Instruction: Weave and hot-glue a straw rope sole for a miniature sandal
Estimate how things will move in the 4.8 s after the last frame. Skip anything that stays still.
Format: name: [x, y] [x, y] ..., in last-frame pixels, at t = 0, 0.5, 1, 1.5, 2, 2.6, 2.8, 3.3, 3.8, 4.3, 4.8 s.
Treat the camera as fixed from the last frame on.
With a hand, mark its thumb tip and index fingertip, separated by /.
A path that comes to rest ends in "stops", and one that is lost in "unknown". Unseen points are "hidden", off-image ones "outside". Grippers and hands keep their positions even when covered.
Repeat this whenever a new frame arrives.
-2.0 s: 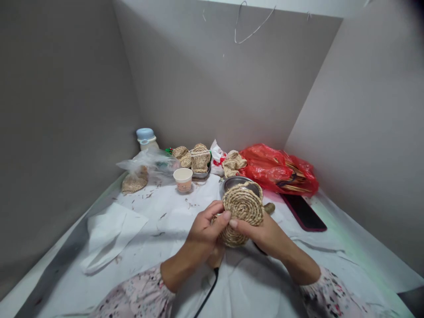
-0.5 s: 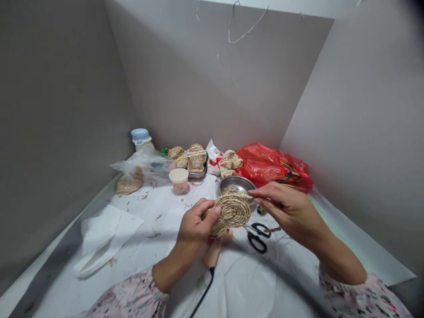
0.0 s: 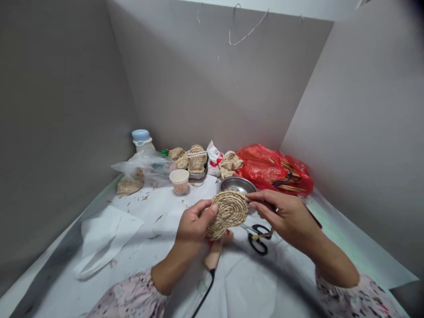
coiled straw rope sandal sole: [228, 213] [223, 211] [224, 224] [223, 245] [222, 243] [223, 240] [223, 238] [224, 236] [224, 235] [221, 232] [217, 226]
left hand: [222, 206]/[222, 208] [220, 202]/[218, 204] [220, 203]/[221, 200] [225, 208]/[227, 211] [224, 205]/[230, 213] [224, 203]/[229, 211] [232, 215]/[232, 211] [234, 216]/[231, 211] [233, 212]/[230, 209] [227, 207]/[225, 204] [221, 202]/[220, 198]
right hand: [253, 205]/[244, 201] [245, 207]/[238, 195] [244, 208]/[235, 197] [239, 220]/[226, 213] [238, 219]/[223, 208] [239, 217]/[226, 208] [240, 214]/[229, 205] [247, 209]/[236, 206] [248, 210]/[240, 208] [246, 211]/[233, 204] [241, 212]/[234, 206]

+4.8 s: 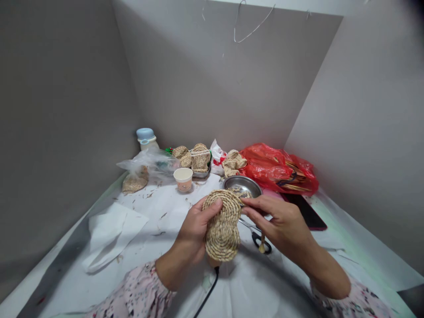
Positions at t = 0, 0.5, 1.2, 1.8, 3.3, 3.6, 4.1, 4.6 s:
coiled straw rope sandal sole: [222, 224] [220, 221] [219, 218] [218, 219] [218, 224] [219, 223] [224, 216] [229, 211]
left hand: [226, 200]/[225, 196] [222, 197]/[222, 194] [219, 195]/[219, 192] [219, 196]/[217, 192] [222, 196]/[222, 200] [216, 188]/[222, 195] [214, 189]/[223, 191] [234, 206]/[233, 204]
right hand: [246, 211]/[239, 205] [244, 211]/[232, 200] [247, 209]/[237, 199] [243, 212]/[232, 203] [231, 216]/[232, 212] [232, 215]/[233, 212] [237, 207]/[239, 205] [241, 202]/[244, 200]

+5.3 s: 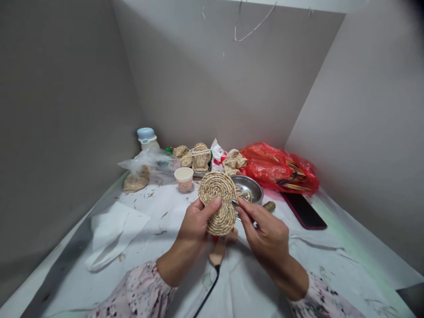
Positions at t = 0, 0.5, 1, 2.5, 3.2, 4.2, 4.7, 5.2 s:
coiled straw rope sandal sole: [219, 203] [219, 204] [219, 206] [217, 207] [215, 206] [177, 177] [172, 176] [195, 191]
beige hot glue gun: [221, 244] [221, 244] [221, 244] [221, 244] [221, 244] [221, 232] [220, 230] [233, 224]
left hand: [225, 199]/[222, 196] [224, 200]/[221, 197] [227, 200]/[223, 198] [230, 205]/[229, 202] [226, 202]/[227, 200] [174, 169]/[178, 166] [167, 169]/[172, 166] [193, 182]/[199, 177]
right hand: [242, 212]/[237, 201] [243, 215]/[233, 205] [240, 214]/[233, 211] [236, 215]/[231, 213] [238, 202]/[237, 206] [211, 245]/[226, 252] [221, 242]/[224, 253] [230, 235]/[225, 225]

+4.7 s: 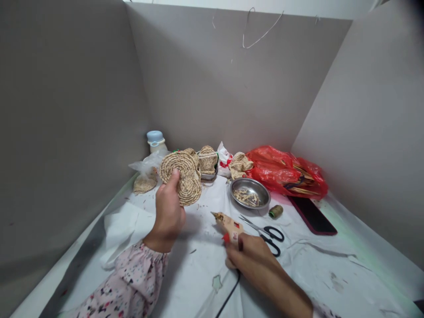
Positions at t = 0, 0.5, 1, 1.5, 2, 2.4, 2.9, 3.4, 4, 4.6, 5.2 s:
coiled straw rope sandal sole: [183, 178] [205, 192] [211, 199] [215, 204] stops
beige hot glue gun: [230, 231] [244, 225] [254, 222] [257, 226] stops
left hand: [179, 171]/[183, 167] [203, 184]/[209, 178] [208, 188]/[214, 183] [212, 192]/[219, 190] stops
right hand: [230, 243]/[233, 254] [241, 236]/[234, 226] [245, 236]/[237, 239] [241, 238]/[239, 230] [240, 238]/[239, 231] [241, 239]/[240, 233] [241, 239]/[239, 234] [241, 239]/[241, 232] [241, 239]/[240, 235] [240, 241]/[237, 242] [242, 240]/[239, 240]

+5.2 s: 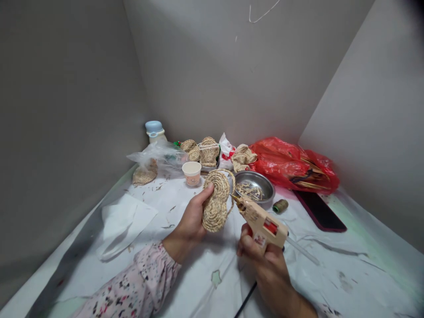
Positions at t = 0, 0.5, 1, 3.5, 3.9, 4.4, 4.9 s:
coiled straw rope sandal sole: [216, 201] [216, 199] [214, 198] [214, 199] [214, 198] [214, 198] [208, 191]
beige hot glue gun: [262, 225] [260, 225] [257, 227] hidden [257, 229] [256, 228] [250, 225]
left hand: [214, 186]/[223, 184] [214, 185]/[223, 183] [213, 184]/[221, 181] [213, 184]/[221, 182] [213, 184]/[221, 183] [213, 184]/[221, 181] [207, 176]/[213, 177]

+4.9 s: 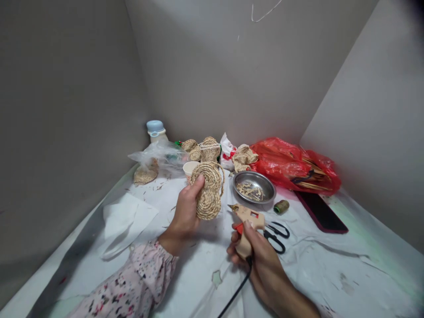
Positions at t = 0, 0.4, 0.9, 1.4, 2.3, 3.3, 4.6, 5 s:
coiled straw rope sandal sole: [207, 191] [212, 191] [224, 200] [236, 214] [234, 211] [229, 206] stops
beige hot glue gun: [248, 224] [234, 226] [236, 241] stops
left hand: [206, 176]/[212, 177] [213, 181]/[214, 182] [227, 192]/[226, 194] [242, 211]/[241, 208] [238, 202]/[237, 203] [230, 191]/[232, 193] [225, 187]/[232, 186] [226, 188]/[232, 188]
right hand: [246, 220]/[235, 227] [235, 222]/[225, 236] [262, 205]/[258, 206] [266, 202]/[263, 186] [282, 200]/[273, 193] [268, 213]/[259, 204] [252, 224]/[243, 216] [250, 227]/[241, 217]

